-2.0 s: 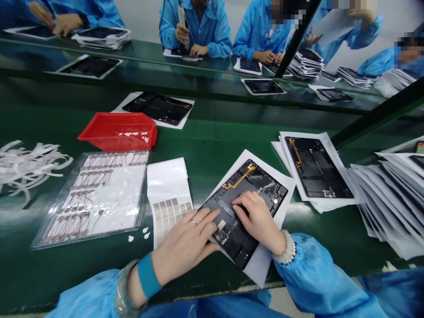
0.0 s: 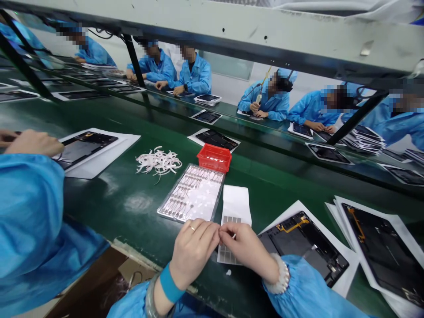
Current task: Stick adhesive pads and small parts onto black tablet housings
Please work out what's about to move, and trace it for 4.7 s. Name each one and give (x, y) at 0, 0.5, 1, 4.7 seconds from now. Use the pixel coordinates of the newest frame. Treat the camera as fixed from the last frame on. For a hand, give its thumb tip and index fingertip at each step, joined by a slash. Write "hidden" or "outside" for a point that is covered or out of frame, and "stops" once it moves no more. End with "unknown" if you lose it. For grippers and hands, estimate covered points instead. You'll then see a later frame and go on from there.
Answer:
small round part with wires: (219, 230) (243, 234) (259, 245) hidden
left hand: (213, 226)/(216, 225) (242, 239)/(246, 237) (253, 246)/(257, 245) (329, 222)/(321, 221)
right hand: (221, 232)/(220, 243) (244, 237)/(246, 251) (260, 245)/(262, 257) (405, 263)/(395, 252)

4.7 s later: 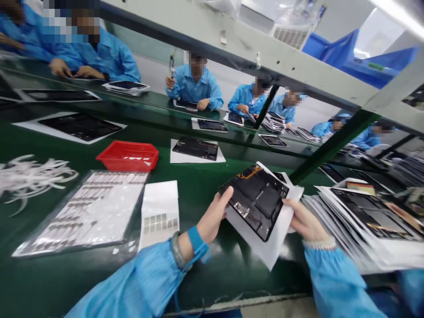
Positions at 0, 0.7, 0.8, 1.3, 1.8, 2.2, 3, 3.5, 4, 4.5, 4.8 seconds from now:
black tablet housing on white liner: (256, 200) (227, 244) (227, 244) (227, 244) (227, 244) (227, 244) (224, 241) (223, 241) (222, 240) stops
white sheet of gray adhesive pads: (160, 216) (158, 224) (159, 225) (165, 216) (165, 214) (163, 217) (165, 209) stops
left hand: (230, 190)/(233, 191) (158, 224)/(163, 215) (163, 218)/(162, 217) (163, 209)/(162, 198) (164, 210)/(163, 203) (163, 207)/(160, 214) (187, 264)/(197, 257) (186, 264)/(195, 260) (188, 272)/(198, 266) (190, 266)/(199, 263) (191, 263)/(201, 262)
right hand: (279, 201)/(276, 196) (235, 228)/(243, 237) (208, 227)/(212, 236) (175, 208)/(175, 212) (178, 207)/(177, 212) (170, 209)/(170, 208) (205, 242)/(206, 250) (204, 245)/(204, 255) (205, 245)/(204, 254) (224, 225)/(225, 227) (217, 229)/(219, 234)

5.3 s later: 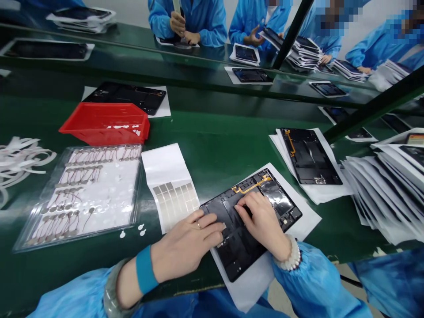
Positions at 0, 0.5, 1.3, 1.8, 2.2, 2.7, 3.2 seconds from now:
black tablet housing on white liner: (251, 223) (252, 224) (256, 224) (246, 237) (224, 244) stops
left hand: (206, 235)/(218, 239) (208, 232)/(219, 242) (210, 234)/(216, 239) (158, 224)/(161, 224) (86, 216)/(88, 211) (78, 219)/(77, 231) (77, 237)/(94, 235)
right hand: (238, 205)/(239, 210) (238, 205)/(240, 210) (238, 206)/(240, 210) (237, 210)/(239, 211) (235, 214)/(238, 213) (201, 230)/(208, 232) (55, 242)/(92, 237)

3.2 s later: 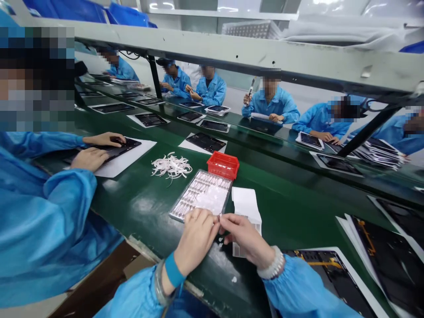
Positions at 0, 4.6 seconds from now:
left hand: (216, 221)/(216, 226) (349, 271)/(371, 252)

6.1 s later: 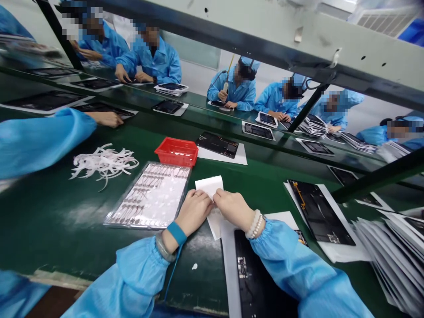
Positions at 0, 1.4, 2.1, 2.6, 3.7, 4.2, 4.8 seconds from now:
black tablet housing on white liner: (268, 269) (274, 271) (274, 269) (275, 267) (283, 262) (286, 261) (289, 262)
left hand: (213, 201)/(210, 207) (232, 295)/(242, 293) (233, 295)/(241, 292) (232, 297)/(241, 294) (242, 281)/(243, 283) (243, 277)/(241, 278) (241, 277)/(241, 282)
right hand: (218, 202)/(216, 203) (249, 267)/(248, 277) (249, 267)/(247, 277) (249, 267)/(248, 277) (263, 255)/(259, 253) stops

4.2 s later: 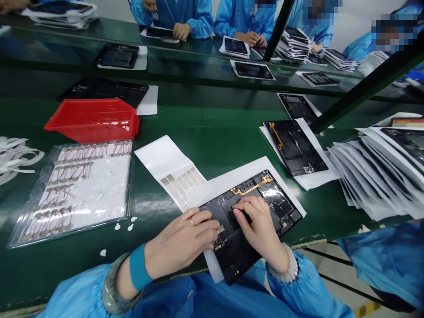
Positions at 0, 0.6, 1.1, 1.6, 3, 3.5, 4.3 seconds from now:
black tablet housing on white liner: (250, 223) (253, 226) (231, 230) (229, 226) stops
small round part with wires: hidden hidden hidden hidden hidden (37, 160) (73, 205)
left hand: (215, 240)/(214, 240) (214, 239)/(214, 244) (157, 222)/(156, 222) (66, 194)/(71, 191) (91, 166)/(84, 161) (39, 165)/(55, 169) (53, 224)/(78, 207)

